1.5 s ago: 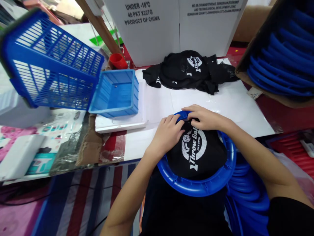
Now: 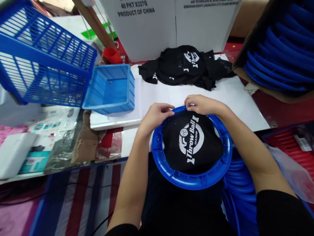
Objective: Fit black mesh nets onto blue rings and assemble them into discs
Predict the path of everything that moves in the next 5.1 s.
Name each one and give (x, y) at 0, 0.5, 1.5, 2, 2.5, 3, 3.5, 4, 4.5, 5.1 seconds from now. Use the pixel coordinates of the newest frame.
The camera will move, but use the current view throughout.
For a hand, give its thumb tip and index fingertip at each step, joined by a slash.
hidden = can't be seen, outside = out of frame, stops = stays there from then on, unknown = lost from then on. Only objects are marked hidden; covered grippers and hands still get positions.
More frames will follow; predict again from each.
blue ring with black Throw Ball mesh net: (192, 147) (192, 147) (191, 146) (191, 146) (189, 150) stops
left hand: (174, 113)/(176, 110) (174, 113)/(176, 110) (173, 113)/(172, 113) (172, 114)/(173, 114) (166, 126)/(168, 126) (181, 129)/(182, 122) (176, 116)/(175, 118) stops
right hand: (188, 109)/(188, 112) (181, 111)/(180, 114) (179, 110)/(179, 112) (181, 109)/(178, 111) (204, 140)/(206, 134) (199, 130)/(202, 126) (200, 124)/(198, 122) (198, 127)/(202, 124) (200, 117)/(201, 118) (202, 114)/(200, 117)

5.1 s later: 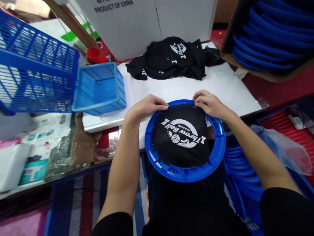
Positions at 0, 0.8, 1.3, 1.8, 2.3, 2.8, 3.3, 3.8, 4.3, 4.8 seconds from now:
left hand: (168, 108)/(169, 109) (167, 108)/(169, 110) (179, 116)/(180, 112) (179, 116)/(180, 114) (176, 105)/(176, 105) (175, 105)/(175, 103) (176, 105)/(175, 102) (175, 104)/(178, 105) (179, 109)/(179, 110) (175, 107)/(176, 107)
right hand: (195, 103)/(194, 107) (194, 105)/(193, 109) (188, 114)/(179, 111) (188, 117)/(182, 113) (189, 104)/(189, 105) (189, 104)/(189, 105) (184, 104)/(181, 105) (180, 102)/(179, 105) (179, 102)/(178, 104) (184, 102)/(181, 103)

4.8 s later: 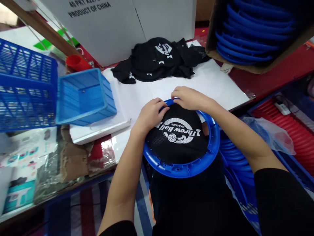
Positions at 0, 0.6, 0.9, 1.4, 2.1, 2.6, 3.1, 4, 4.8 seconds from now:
blue ring with black Throw Ball mesh net: (182, 137) (181, 127) (182, 133) (183, 134) (181, 135) (181, 135) (179, 136) (177, 135) (178, 134)
left hand: (167, 106)/(168, 107) (170, 104)/(166, 95) (178, 121)/(177, 110) (170, 111)/(168, 111) (165, 111)/(162, 113) (161, 107)/(160, 108) (158, 107)/(162, 108) (155, 104)/(161, 105) (169, 116)/(170, 109)
right hand: (175, 101)/(172, 102) (189, 116)/(191, 111) (189, 121)/(188, 114) (192, 108)/(193, 108) (189, 102)/(189, 103) (189, 100)/(190, 102) (189, 101)/(190, 102) (188, 102)/(189, 104) (181, 114)/(177, 108)

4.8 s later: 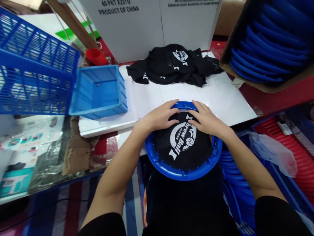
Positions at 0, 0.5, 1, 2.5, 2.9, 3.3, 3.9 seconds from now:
blue ring with black Throw Ball mesh net: (184, 140) (185, 144) (183, 143) (182, 144) (183, 144) (184, 150) (183, 152)
left hand: (178, 122)/(179, 115) (173, 112)/(174, 114) (173, 106)/(174, 109) (177, 106)/(178, 109) (182, 119)/(182, 113) (182, 120)/(180, 119) (180, 113)/(180, 115)
right hand: (189, 121)/(186, 115) (190, 114)/(191, 115) (193, 107)/(192, 109) (189, 112)/(182, 111) (189, 116)/(180, 114) (187, 119)/(182, 119) (185, 111)/(184, 114)

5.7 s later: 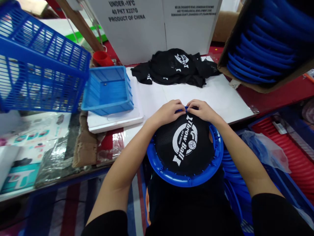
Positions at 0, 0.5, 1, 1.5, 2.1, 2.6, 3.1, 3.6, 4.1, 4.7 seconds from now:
blue ring with black Throw Ball mesh net: (185, 146) (184, 134) (183, 146) (185, 149) (186, 146) (182, 142) stops
left hand: (184, 113)/(185, 114) (176, 105)/(178, 101) (175, 108)/(173, 113) (188, 127)/(185, 120) (180, 112)/(178, 113) (180, 107)/(179, 110) (179, 105)/(178, 109) (177, 107)/(179, 108) (176, 107)/(178, 108) (184, 111)/(185, 112)
right hand: (187, 110)/(188, 113) (198, 115)/(199, 117) (196, 132)/(196, 125) (194, 129)/(193, 125) (195, 115)/(197, 115) (193, 109)/(194, 111) (193, 109)/(195, 112) (194, 110)/(197, 113) (194, 110)/(196, 113) (190, 111)/(190, 111)

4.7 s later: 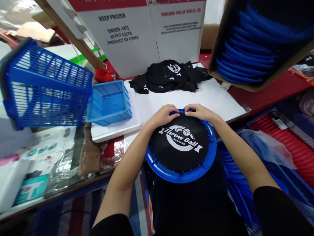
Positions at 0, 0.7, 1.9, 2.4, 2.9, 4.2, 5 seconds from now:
blue ring with black Throw Ball mesh net: (181, 145) (182, 145) (173, 144) (174, 140) (182, 136) (178, 133) (168, 141)
plain blue plastic ring: hidden hidden hidden (280, 4) (193, 96) (171, 118) (165, 140)
left hand: (179, 114)/(180, 115) (179, 111)/(180, 114) (170, 112)/(175, 112) (169, 110)/(173, 110) unknown
right hand: (184, 114)/(185, 114) (184, 112)/(185, 113) (206, 85)/(201, 83) (295, 18)/(285, 16) (240, 96)/(238, 96) (212, 133)/(194, 122) (206, 161)/(187, 152)

